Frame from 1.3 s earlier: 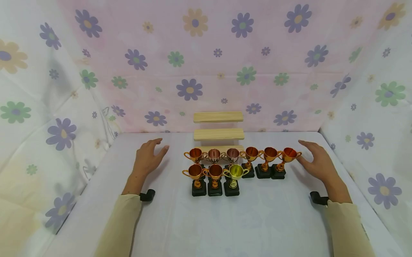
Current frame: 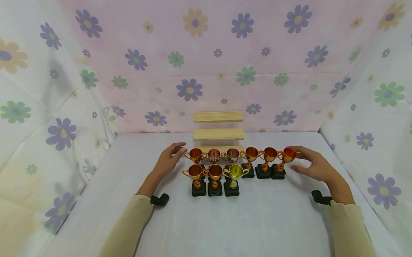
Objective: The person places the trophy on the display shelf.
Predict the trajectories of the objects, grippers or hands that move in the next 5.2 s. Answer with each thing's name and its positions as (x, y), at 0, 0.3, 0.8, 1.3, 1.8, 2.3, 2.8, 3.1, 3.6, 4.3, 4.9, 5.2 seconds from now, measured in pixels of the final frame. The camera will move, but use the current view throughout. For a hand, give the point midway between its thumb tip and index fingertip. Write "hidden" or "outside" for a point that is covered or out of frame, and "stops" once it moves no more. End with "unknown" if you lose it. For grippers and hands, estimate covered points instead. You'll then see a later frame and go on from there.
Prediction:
copper-gold mini trophy with black base: (284, 163) (284, 163) (284, 163) (284, 164) (284, 164) (286, 162) (291, 158) (294, 155) (293, 148) (289, 125) (277, 112) (270, 108)
left hand: (181, 147) (184, 149) (188, 151) stops
right hand: (284, 158) (282, 160) (280, 161) (279, 160) (279, 161) (281, 158) (286, 156) (289, 153) (288, 146) (284, 124) (273, 111) (265, 107)

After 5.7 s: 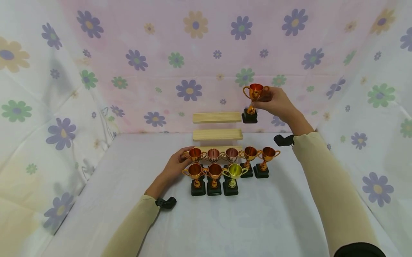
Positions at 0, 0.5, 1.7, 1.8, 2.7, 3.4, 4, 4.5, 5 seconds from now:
copper-gold mini trophy with black base: (253, 103) (236, 101) (212, 105) (211, 105) (206, 103) (202, 103) stops
right hand: (249, 103) (232, 100) (209, 104) (208, 104) (202, 104) (198, 103) (198, 103) (198, 103) (206, 101)

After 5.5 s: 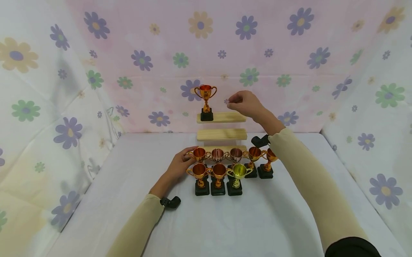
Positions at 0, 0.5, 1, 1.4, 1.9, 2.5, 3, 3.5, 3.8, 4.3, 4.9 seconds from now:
copper-gold mini trophy with black base: (269, 163) (269, 163) (269, 163) (269, 163) (269, 163) (269, 163) (270, 163) (270, 161) (272, 159) (274, 151) (276, 135)
right hand: (224, 104) (241, 110) (262, 124) (274, 135) (274, 145) (268, 156) (264, 160) (265, 159) (266, 156) (268, 149) (269, 132)

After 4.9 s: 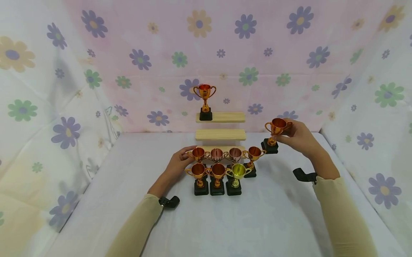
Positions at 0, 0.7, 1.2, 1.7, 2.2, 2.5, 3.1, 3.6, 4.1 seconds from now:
copper-gold mini trophy with black base: (274, 136) (259, 118) (245, 110) (235, 105) (228, 105) (226, 104) (224, 104) stops
right hand: (268, 132) (252, 115) (240, 108) (230, 103) (224, 101) (222, 102) (219, 101) stops

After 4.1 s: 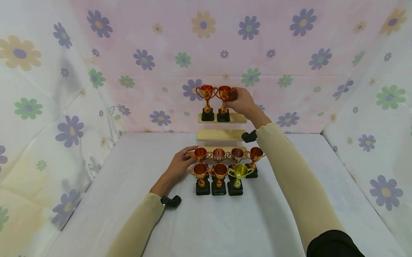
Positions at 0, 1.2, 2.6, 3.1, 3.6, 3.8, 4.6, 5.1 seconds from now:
right hand: (220, 101) (220, 100) (252, 122) (256, 140) (250, 151) (248, 155) (248, 159) (250, 158)

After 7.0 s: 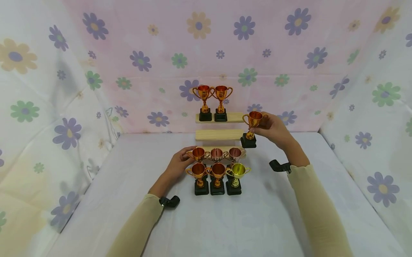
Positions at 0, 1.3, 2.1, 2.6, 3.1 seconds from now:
copper-gold mini trophy with black base: (252, 129) (243, 108) (239, 106) stops
right hand: (247, 125) (238, 104) (234, 102) stops

